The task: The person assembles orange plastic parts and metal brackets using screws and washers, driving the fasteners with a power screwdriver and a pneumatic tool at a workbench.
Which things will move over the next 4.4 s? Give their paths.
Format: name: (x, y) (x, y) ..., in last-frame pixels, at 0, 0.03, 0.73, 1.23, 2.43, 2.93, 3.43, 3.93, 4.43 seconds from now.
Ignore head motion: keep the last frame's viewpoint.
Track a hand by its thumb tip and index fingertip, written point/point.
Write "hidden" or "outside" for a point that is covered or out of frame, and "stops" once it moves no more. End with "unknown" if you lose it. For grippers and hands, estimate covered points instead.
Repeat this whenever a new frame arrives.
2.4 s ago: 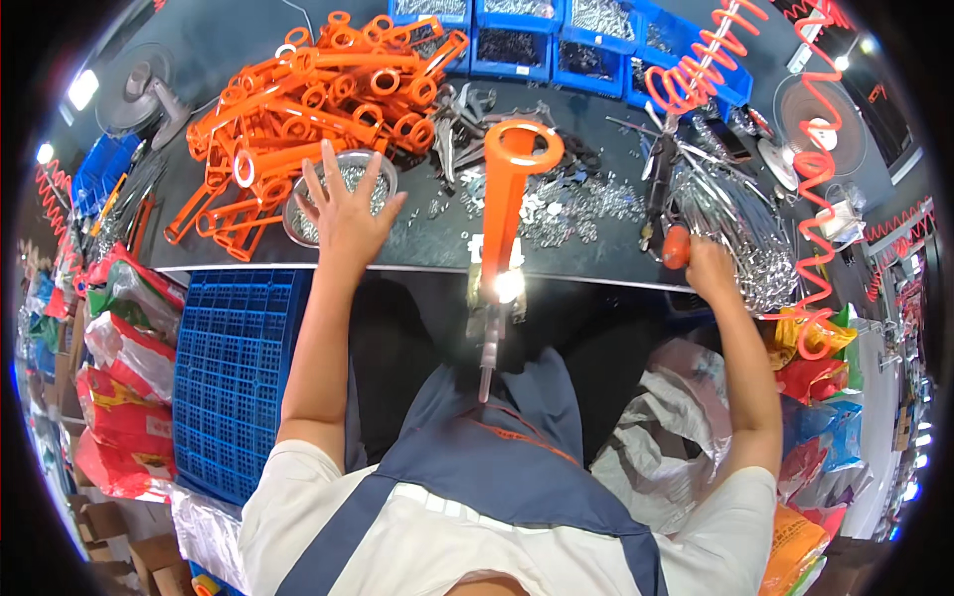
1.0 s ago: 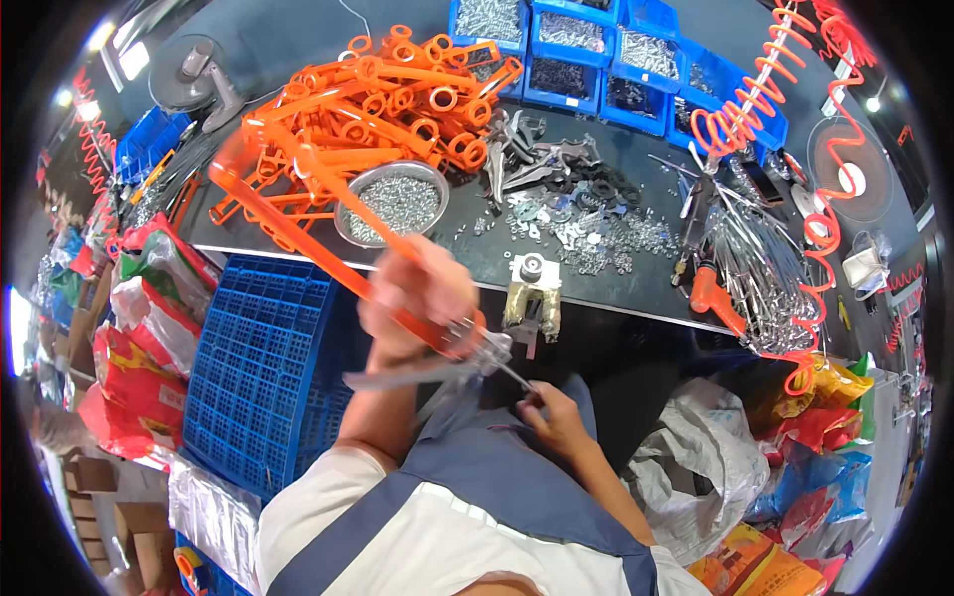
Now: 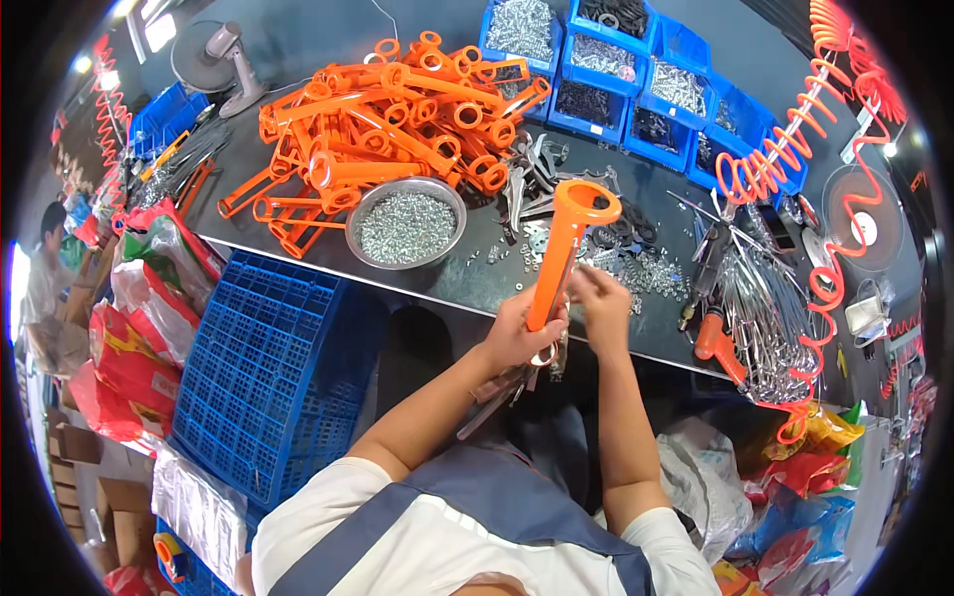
orange caulking gun: (549, 291) (551, 289) (560, 296) (555, 299) (559, 302) stops
black pneumatic screwdriver: (708, 265) (708, 265) (711, 274) (713, 280) (677, 270) (677, 262) (667, 273) (763, 122) (653, 113)
right hand: (575, 286)/(576, 271) (588, 277)/(588, 264) (697, 233)/(688, 228) (698, 296)/(696, 287) (651, 268)/(661, 254) (648, 263)/(664, 246) (635, 274)/(648, 264) (746, 87)/(745, 72) (599, 139)/(607, 124)

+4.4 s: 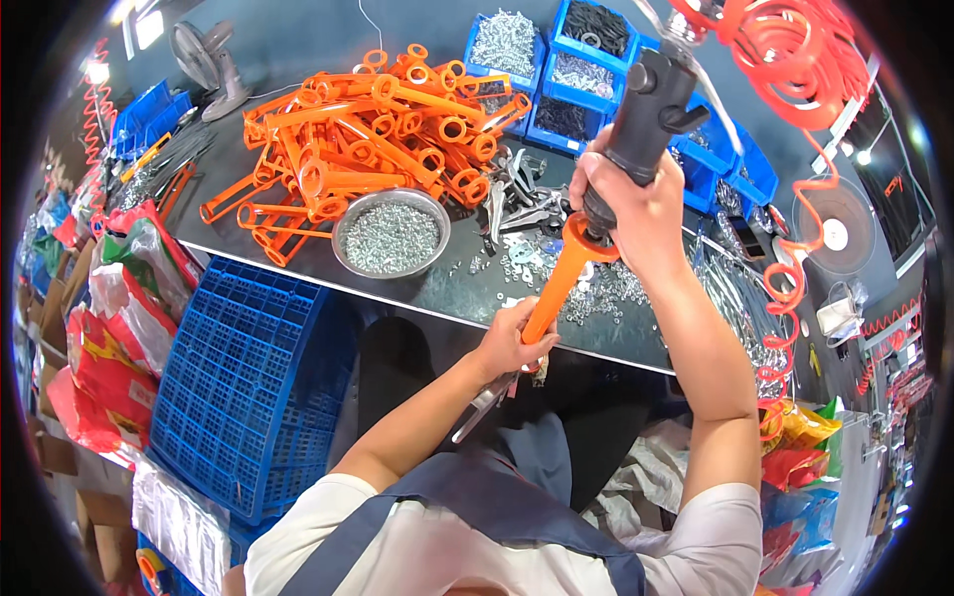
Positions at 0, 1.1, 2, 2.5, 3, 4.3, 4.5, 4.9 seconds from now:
orange caulking gun: (546, 313) (480, 315) (291, 340) (224, 411) stops
black pneumatic screwdriver: (638, 137) (669, 273) stops
silver metal trigger handle: hidden hidden hidden (501, 207) (541, 311) (448, 398) (463, 392) (494, 377)
left hand: (554, 339)/(555, 316) (440, 305)/(481, 299) (289, 365)/(274, 337) (249, 379)/(254, 364) (483, 378)/(477, 324) (441, 388)/(452, 354) (459, 371)/(462, 343) (500, 373)/(496, 347)
right hand: (586, 159)/(593, 145) (564, 376)/(588, 328) (547, 340)/(542, 327) (496, 222)/(511, 219) (544, 303)/(530, 307) (573, 279)/(572, 277) (565, 293)/(565, 289) (515, 370)/(519, 361)

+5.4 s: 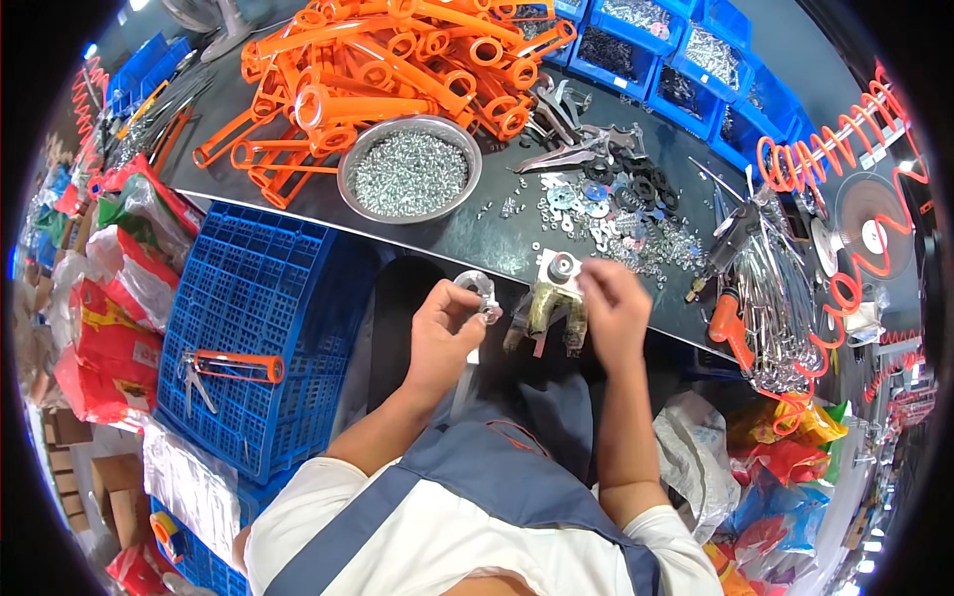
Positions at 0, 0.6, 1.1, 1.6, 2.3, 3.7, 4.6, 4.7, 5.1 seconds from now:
silver metal trigger handle: (471, 328) (444, 343) (483, 364) (477, 362) (507, 372) (478, 355) (432, 300) (431, 301) (489, 314)
steel plunger rod: hidden hidden hidden hidden hidden (701, 383) (529, 336) (532, 336) (555, 334)
small metal plate: hidden hidden (555, 180) (601, 186) (527, 336) hidden hidden hidden hidden
left hand: (482, 315)/(476, 304) (444, 326)/(440, 313) (488, 344)/(488, 331) (486, 332)/(483, 322) (522, 335)/(520, 327) (488, 346)/(482, 298) (476, 315)/(454, 273) (474, 319)/(466, 280) (519, 366)/(549, 342)
right hand: (585, 280)/(588, 268) (578, 200)/(569, 189) (559, 204)/(546, 184) (612, 183)/(597, 190) (534, 378)/(533, 352) (664, 412)/(653, 407) (600, 399)/(576, 371) (602, 399)/(577, 374) (533, 348)/(549, 308)

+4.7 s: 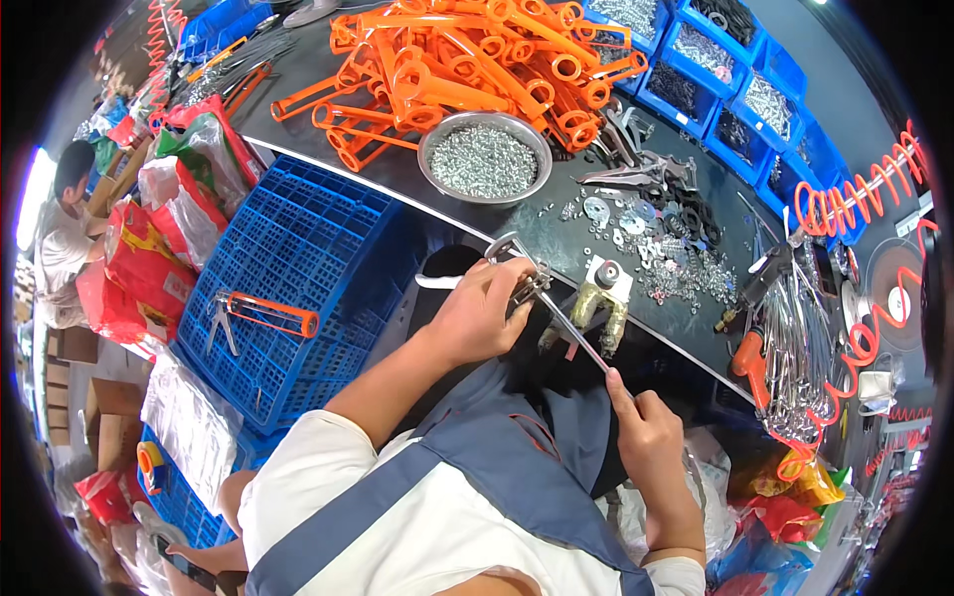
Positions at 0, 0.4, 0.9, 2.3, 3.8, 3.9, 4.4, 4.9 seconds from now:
silver metal trigger handle: (489, 277) (540, 300) (563, 353) (581, 330) (569, 376) (563, 369) (578, 372) (577, 371)
steel plunger rod: (574, 331) (596, 332) (612, 406) (620, 393) (609, 401) (602, 401) (608, 408) (600, 403)
small metal spring: hidden hidden hidden hidden hidden (716, 245) (641, 338) (624, 340)
left hand: (525, 303)/(526, 263) (558, 355)/(591, 335) (493, 366)/(507, 326) (625, 356)/(636, 329) (602, 389)/(606, 382) (597, 381)/(595, 375) (607, 389)/(610, 369) (603, 376)/(634, 319)
right hand: (628, 403)/(610, 372) (574, 341)/(594, 307) (612, 373)/(607, 349) (663, 338)/(671, 337) (693, 252)/(702, 254) (712, 242)/(720, 242) (644, 339)/(650, 330) (636, 367)/(626, 368)

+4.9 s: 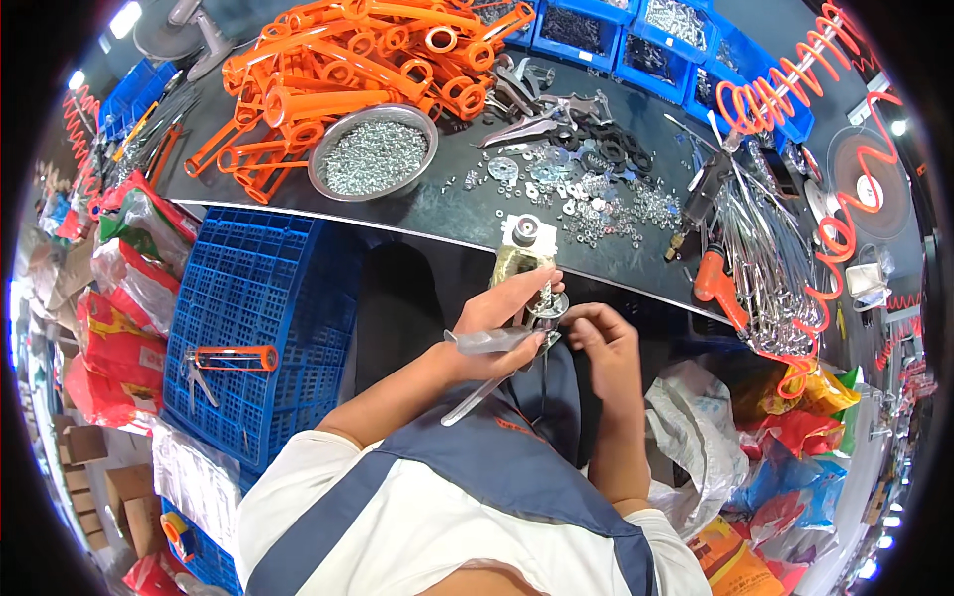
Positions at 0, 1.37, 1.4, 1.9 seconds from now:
left hand: (536, 337)/(551, 270) (540, 330)/(562, 291) (532, 325)/(552, 286) (532, 314)/(536, 281)
right hand: (577, 319)/(568, 322) (576, 329)/(553, 322) (572, 328)/(550, 319) (603, 227)/(604, 217)

